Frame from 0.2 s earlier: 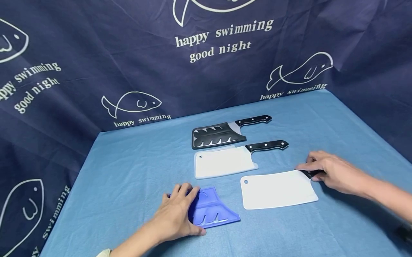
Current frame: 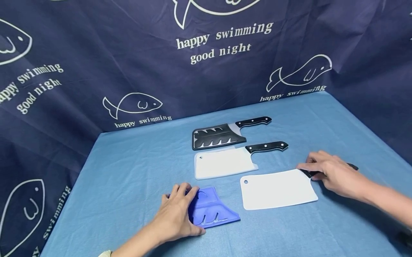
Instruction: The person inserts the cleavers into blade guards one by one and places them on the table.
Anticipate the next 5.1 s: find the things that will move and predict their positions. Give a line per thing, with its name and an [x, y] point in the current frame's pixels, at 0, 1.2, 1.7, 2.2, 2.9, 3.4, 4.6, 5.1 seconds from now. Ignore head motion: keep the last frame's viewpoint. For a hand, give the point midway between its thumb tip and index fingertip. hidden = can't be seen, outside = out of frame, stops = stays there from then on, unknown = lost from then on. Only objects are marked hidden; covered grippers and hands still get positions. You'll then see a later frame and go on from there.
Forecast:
blue plastic blade guard: [203, 209] [184, 173] [185, 172] [187, 170] [190, 171] [192, 173] [200, 177] [204, 181]
steel cleaver with black handle: [294, 187] [293, 152] [295, 151] [294, 154] [290, 157] [289, 156] [273, 167] [265, 172]
left hand: [205, 209] [187, 175] [187, 175] [190, 173] [193, 173] [194, 174] [203, 179] [208, 181]
right hand: [309, 172] [332, 136] [336, 136] [334, 140] [326, 143] [326, 143] [307, 153] [298, 155]

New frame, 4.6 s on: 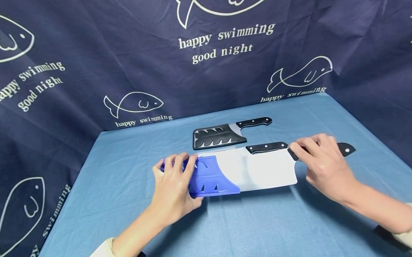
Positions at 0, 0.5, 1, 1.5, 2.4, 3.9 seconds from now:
blue plastic blade guard: [201, 176] [206, 180] [206, 181] [209, 180] [229, 189] [232, 201]
steel cleaver with black handle: [274, 167] [266, 172] [266, 171] [269, 168] [251, 177] [253, 190]
left hand: [205, 179] [209, 180] [208, 183] [208, 183] [228, 192] [231, 203]
right hand: [309, 153] [300, 155] [297, 154] [299, 150] [275, 169] [265, 186]

